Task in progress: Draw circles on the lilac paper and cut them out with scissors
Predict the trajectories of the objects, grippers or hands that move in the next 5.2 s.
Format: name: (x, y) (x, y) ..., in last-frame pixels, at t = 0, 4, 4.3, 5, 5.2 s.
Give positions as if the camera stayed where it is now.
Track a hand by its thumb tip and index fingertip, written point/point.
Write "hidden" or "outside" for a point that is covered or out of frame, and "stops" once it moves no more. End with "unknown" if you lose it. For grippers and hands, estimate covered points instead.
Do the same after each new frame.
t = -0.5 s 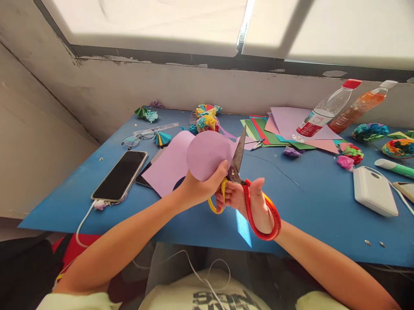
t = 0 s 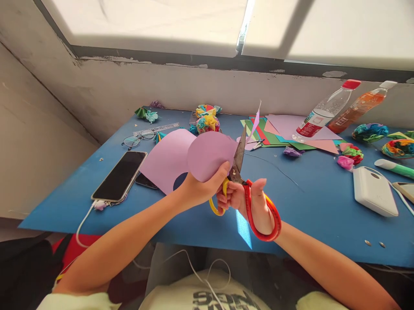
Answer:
scissors with red and yellow handles: (235, 177) (254, 153) (246, 165) (237, 164) (237, 164)
lilac paper sheet with cut-outs: (169, 160) (167, 163) (175, 170) (191, 183) (200, 170)
lilac paper circle: (210, 156) (202, 140) (212, 141) (228, 144) (238, 130)
left hand: (232, 162)/(225, 188) (217, 156)/(202, 162) unknown
right hand: (264, 176)/(217, 195) (247, 150)/(249, 170) (240, 164)/(254, 179) (253, 143)/(252, 141) (247, 146)/(249, 143)

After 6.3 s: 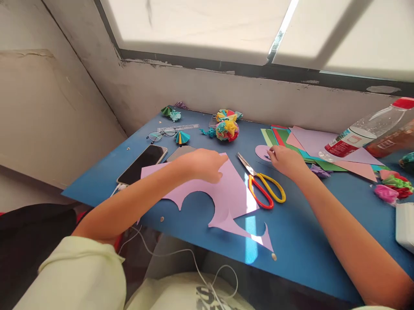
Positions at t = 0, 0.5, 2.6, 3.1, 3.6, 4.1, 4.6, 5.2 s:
lilac paper sheet with cut-outs: (210, 185) (205, 178) (201, 181) (201, 181) (201, 181) (201, 181) (201, 181) (207, 180)
smartphone with white charging cable: (142, 165) (142, 165) (144, 146) (138, 153) (141, 161) stops
metal drawing compass: (270, 154) (278, 159) stops
left hand: (219, 177)/(225, 164) (189, 199)/(206, 181) (147, 135)/(150, 142) (155, 144)/(149, 141) (148, 145)/(137, 154) (125, 154)/(141, 151) (131, 151)/(144, 154) (227, 222)/(233, 209)
right hand: (270, 153)/(271, 155) (260, 178)/(261, 174) (147, 137)/(141, 130) (177, 168)/(176, 162) (266, 170)/(273, 167) (266, 175)/(270, 176) (269, 182)/(268, 179) (257, 188)/(268, 192)

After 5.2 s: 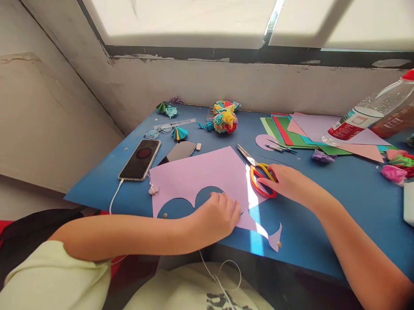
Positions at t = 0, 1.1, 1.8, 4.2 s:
scissors with red and yellow handles: (254, 164) (287, 145) (288, 144) (201, 156)
lilac paper sheet with cut-outs: (207, 174) (217, 174) (209, 168) (111, 188)
left hand: (231, 214)/(235, 201) (240, 116)/(243, 123) (250, 210)/(235, 193) (92, 222)/(84, 219)
right hand: (259, 178)/(271, 181) (277, 158)/(265, 162) (295, 153)/(266, 166) (191, 182)/(201, 176)

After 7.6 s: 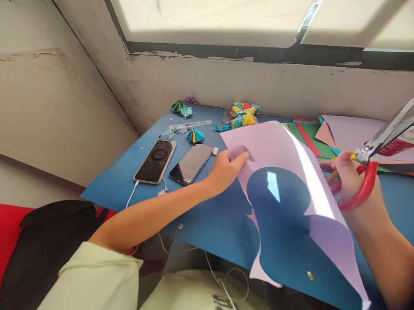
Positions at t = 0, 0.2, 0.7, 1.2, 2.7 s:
scissors with red and yellow handles: (364, 155) (371, 156) (314, 176) (276, 199) (285, 198)
lilac paper sheet with cut-outs: (285, 159) (286, 155) (240, 140) (235, 143) (246, 160)
left hand: (252, 153)/(250, 162) (248, 142)/(246, 151) (236, 125)/(236, 137) (243, 127)/(238, 142) (272, 176)/(268, 182)
right hand: (339, 150)/(323, 170) (355, 150)/(338, 168) outside/(295, 218) (298, 192)/(257, 229) (307, 205)/(272, 229)

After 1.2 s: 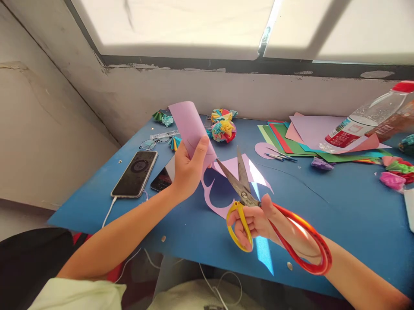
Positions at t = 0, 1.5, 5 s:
scissors with red and yellow handles: (247, 198) (254, 196) (249, 183)
lilac paper sheet with cut-outs: (204, 151) (217, 165) (218, 156)
left hand: (209, 136)/(207, 149) (238, 178)/(239, 183) (243, 174)/(233, 197)
right hand: (262, 189)/(234, 229) (269, 200)/(247, 227) (261, 185)/(226, 209)

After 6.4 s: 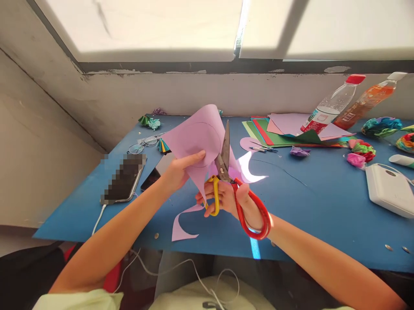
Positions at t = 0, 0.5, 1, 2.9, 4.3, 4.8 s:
lilac paper sheet with cut-outs: (204, 145) (202, 148) (197, 145) (217, 140) (217, 139) (238, 138)
left hand: (206, 150)/(208, 152) (213, 155)/(211, 174) (208, 152)/(208, 151) (215, 161)/(214, 165) (212, 163)/(216, 169) (212, 166)/(210, 176)

